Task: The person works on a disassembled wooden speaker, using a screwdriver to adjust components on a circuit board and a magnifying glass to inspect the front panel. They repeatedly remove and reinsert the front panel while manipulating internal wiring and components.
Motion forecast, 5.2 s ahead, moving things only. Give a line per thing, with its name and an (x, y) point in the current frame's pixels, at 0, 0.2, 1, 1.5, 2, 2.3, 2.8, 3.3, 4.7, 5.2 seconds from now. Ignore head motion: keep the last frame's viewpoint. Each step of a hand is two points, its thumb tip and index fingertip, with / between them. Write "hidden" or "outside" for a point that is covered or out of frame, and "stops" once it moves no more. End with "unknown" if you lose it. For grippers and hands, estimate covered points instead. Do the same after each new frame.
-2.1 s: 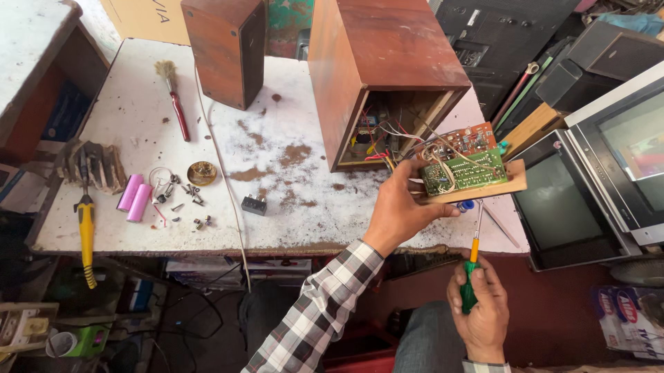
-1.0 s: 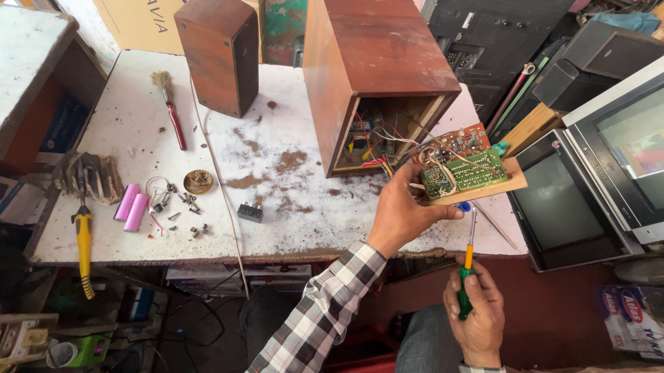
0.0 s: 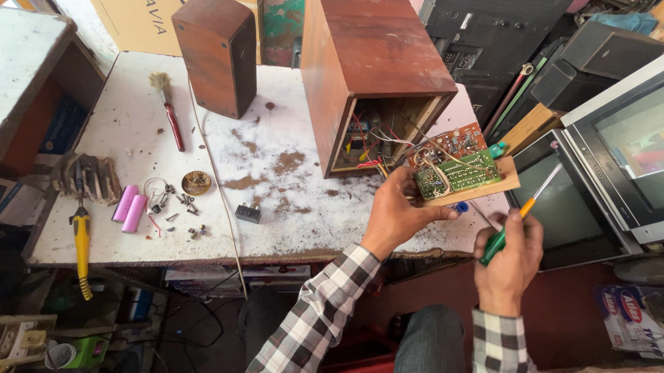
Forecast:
speaker panel with circuit boards and black heatsink: (463, 179) (451, 185) (418, 190) (420, 191) (421, 191) (421, 191) (420, 190) (423, 190) (414, 174) (402, 171)
green and yellow screwdriver: (519, 218) (477, 259) (409, 271) (412, 271) (409, 271) (410, 271) (412, 273) (411, 267) (409, 258) (409, 228)
left hand: (456, 216)/(421, 172) (433, 219)/(407, 172) (379, 223)/(362, 177) (380, 224)/(365, 177) (384, 223)/(367, 179) (384, 222)/(368, 179) (384, 221)/(366, 179) (370, 209)/(364, 177) (364, 199)/(353, 174) (364, 190)/(358, 177)
right hand: (516, 214)/(513, 212) (471, 264)/(472, 252) (406, 286)/(409, 259) (410, 288)/(411, 259) (408, 289)/(410, 261) (408, 290)/(410, 261) (410, 290)/(415, 263) (405, 277)/(410, 268) (415, 260)/(418, 260) (404, 230)/(415, 226)

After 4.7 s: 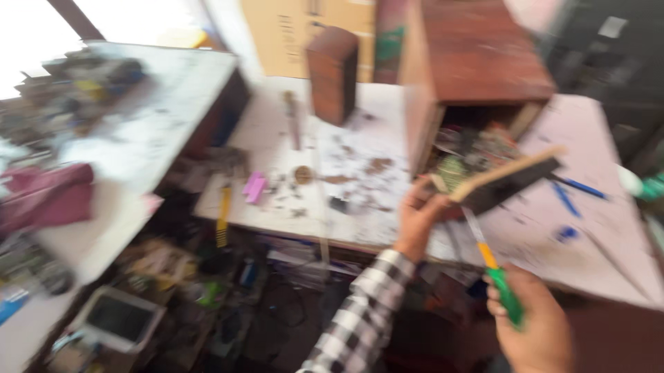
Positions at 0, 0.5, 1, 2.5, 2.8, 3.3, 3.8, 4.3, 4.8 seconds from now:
speaker panel with circuit boards and black heatsink: (503, 178) (486, 175) (492, 169) (497, 163) (494, 162) (489, 164) stops
green and yellow screwdriver: (491, 263) (502, 240) (513, 230) (506, 234) (500, 232) (497, 229) (496, 224) (495, 230) (559, 286)
left hand: (445, 198)/(438, 175) (445, 189)/(443, 178) (446, 184)/(445, 171) (446, 184)/(435, 161) (454, 192)/(435, 168) (452, 195)/(454, 194) (453, 183)/(461, 181) (452, 177)/(461, 178) (394, 202)/(395, 202)
right hand: (497, 265)/(502, 268) (496, 242)/(509, 240) (491, 229)/(500, 231) (509, 252)/(520, 243) (513, 242)/(508, 246) (503, 239)/(511, 236) (499, 243)/(519, 233) (495, 243)/(512, 237) (557, 298)/(570, 298)

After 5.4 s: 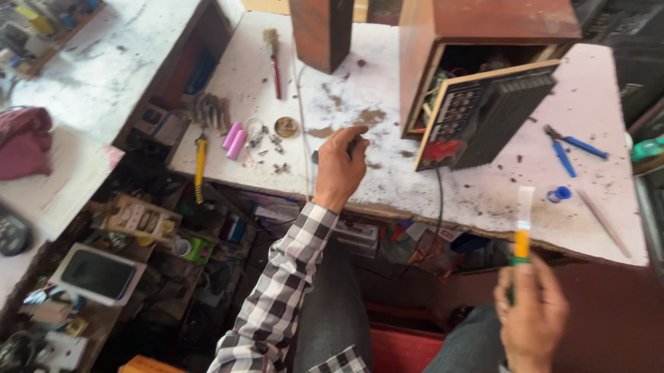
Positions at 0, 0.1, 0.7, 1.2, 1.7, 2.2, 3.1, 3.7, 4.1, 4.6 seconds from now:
speaker panel with circuit boards and black heatsink: (485, 117) (485, 117) (482, 126) (485, 126) (486, 125) (487, 130) (484, 128) stops
green and yellow screwdriver: (521, 252) (491, 242) (480, 189) (480, 186) (480, 185) (484, 185) (497, 185) (489, 184) (490, 184) (495, 184)
left hand: (365, 146)/(365, 129) (399, 153)/(387, 115) (453, 141)/(434, 89) (450, 135)/(451, 85) (450, 134)/(451, 89) (452, 138)/(453, 101) (452, 140)/(453, 103) stops
right hand: (523, 265)/(517, 247) (496, 253)/(500, 232) (478, 200)/(484, 179) (479, 197)/(487, 177) (478, 198)/(485, 177) (486, 195)/(478, 193) (504, 203)/(503, 194) (492, 198)/(486, 198) (511, 196)/(505, 189) (518, 193)/(509, 194)

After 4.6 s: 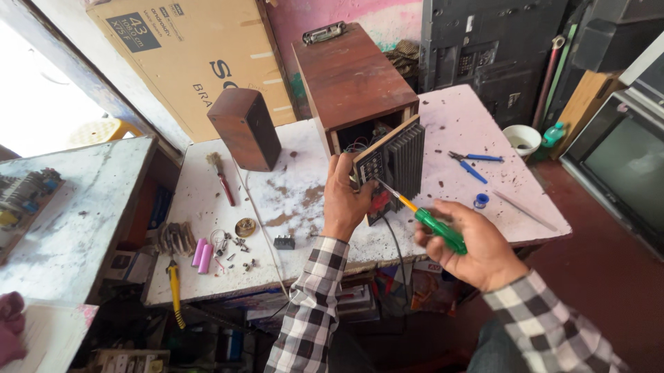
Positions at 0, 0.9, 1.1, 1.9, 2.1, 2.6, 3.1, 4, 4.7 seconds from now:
green and yellow screwdriver: (412, 207) (414, 207) (409, 212) (415, 207) (414, 210) (417, 208) (445, 214) (413, 215) (408, 206)
left hand: (374, 184)/(362, 159) (374, 182)/(362, 156) (373, 181)/(361, 155) (373, 184)/(373, 168) (374, 183)/(377, 171) (375, 183)/(378, 172) (376, 181)/(366, 182) (373, 187)/(352, 153) (371, 175)/(361, 160)
right hand: (430, 209)/(426, 211) (427, 215)/(430, 213) (418, 224)/(420, 223) (428, 217)/(429, 216) (434, 213)/(426, 227) (423, 219)/(433, 209) (451, 235)/(467, 231) (421, 231)/(419, 207) (414, 220)/(413, 199)

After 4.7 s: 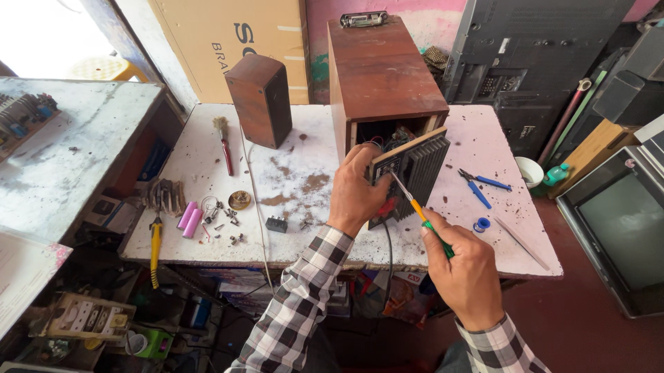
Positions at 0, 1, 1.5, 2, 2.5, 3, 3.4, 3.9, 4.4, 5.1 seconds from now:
green and yellow screwdriver: (421, 214) (438, 209) (450, 219) (454, 218) (463, 221) (482, 212) (507, 218) (513, 224) (501, 218) (477, 219)
left hand: (387, 175)/(380, 158) (390, 175)/(384, 158) (393, 175)/(388, 158) (392, 174)/(386, 159) (391, 174)/(385, 159) (395, 171)/(388, 157) (391, 172)/(385, 159) (391, 172)/(384, 157) (395, 172)/(390, 157) (396, 179)/(391, 145)
right hand: (424, 230)/(427, 209) (440, 218)/(439, 218) (433, 226)/(434, 230) (441, 214)/(437, 219) (432, 222)/(429, 222) (438, 227)/(433, 223) (454, 212)/(452, 205) (452, 215)/(449, 213) (451, 225)/(450, 214) (472, 213)/(454, 218)

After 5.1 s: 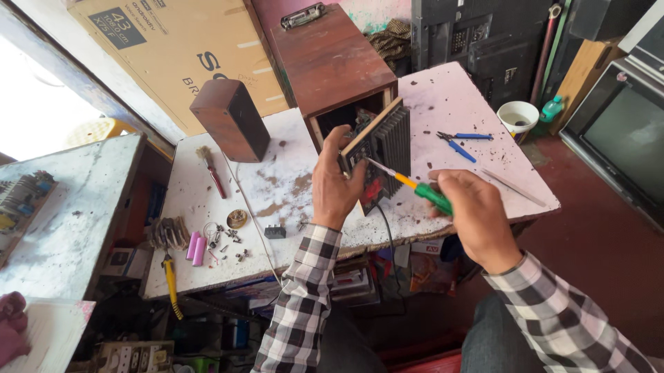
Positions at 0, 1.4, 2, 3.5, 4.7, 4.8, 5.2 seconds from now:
green and yellow screwdriver: (411, 183) (439, 196) (417, 180) stops
left hand: (363, 164)/(348, 133) (369, 167)/(363, 161) (357, 159)/(349, 155) (354, 175)/(346, 147) (354, 174)/(345, 154) stops
right hand: (439, 178)/(425, 187) (446, 210)/(454, 200) (365, 186)/(374, 170) (384, 157)/(388, 136) (365, 160)/(365, 157) stops

